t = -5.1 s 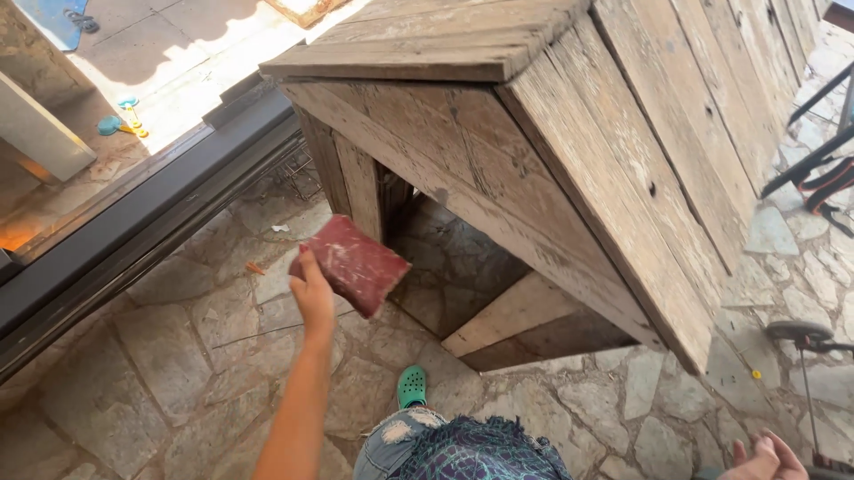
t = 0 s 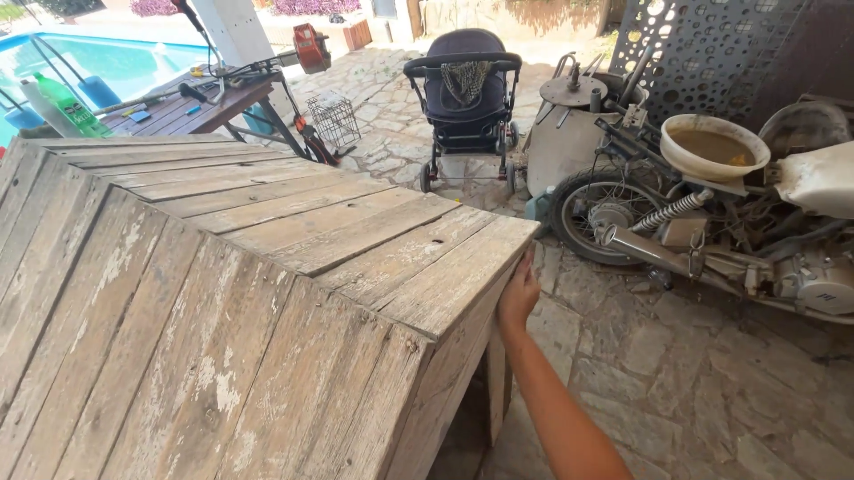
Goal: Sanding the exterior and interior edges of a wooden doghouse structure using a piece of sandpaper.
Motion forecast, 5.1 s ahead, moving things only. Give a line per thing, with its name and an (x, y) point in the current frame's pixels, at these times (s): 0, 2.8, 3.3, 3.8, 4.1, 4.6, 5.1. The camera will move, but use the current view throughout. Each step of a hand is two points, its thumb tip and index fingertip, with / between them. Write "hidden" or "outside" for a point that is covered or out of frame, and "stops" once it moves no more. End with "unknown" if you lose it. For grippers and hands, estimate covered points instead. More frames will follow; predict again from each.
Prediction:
red sandpaper: (530, 253) (473, 390) (492, 359) (468, 409) (501, 342) outside outside
right hand: (525, 257)/(519, 257) (471, 390)/(479, 361) (487, 371)/(492, 346) (466, 411)/(477, 376) (488, 346)/(495, 325) outside outside

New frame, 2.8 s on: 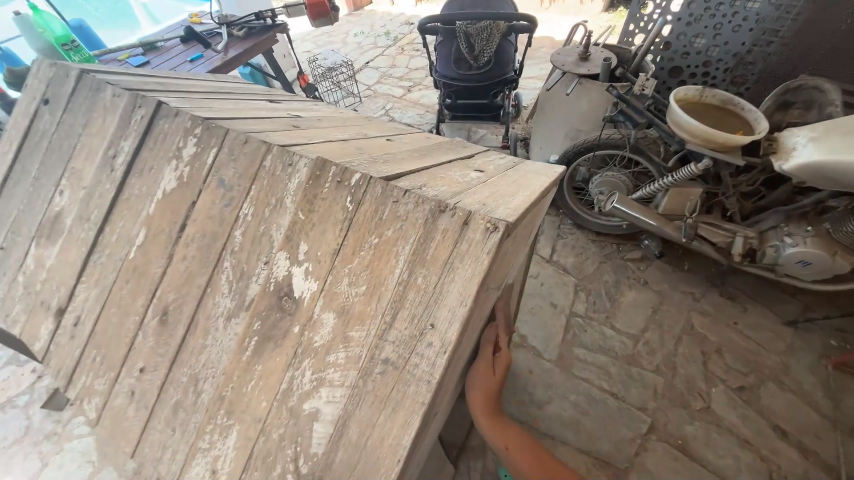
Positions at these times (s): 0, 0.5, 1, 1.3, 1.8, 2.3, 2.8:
red sandpaper: (504, 309) (521, 285) (500, 324) (528, 272) (457, 414) (469, 446) (648, 469)
right hand: (504, 307)/(509, 287) (518, 292)/(519, 276) (500, 323)/(507, 298) (518, 272)/(522, 259) (436, 459)/(444, 417) outside (622, 449)/(635, 459)

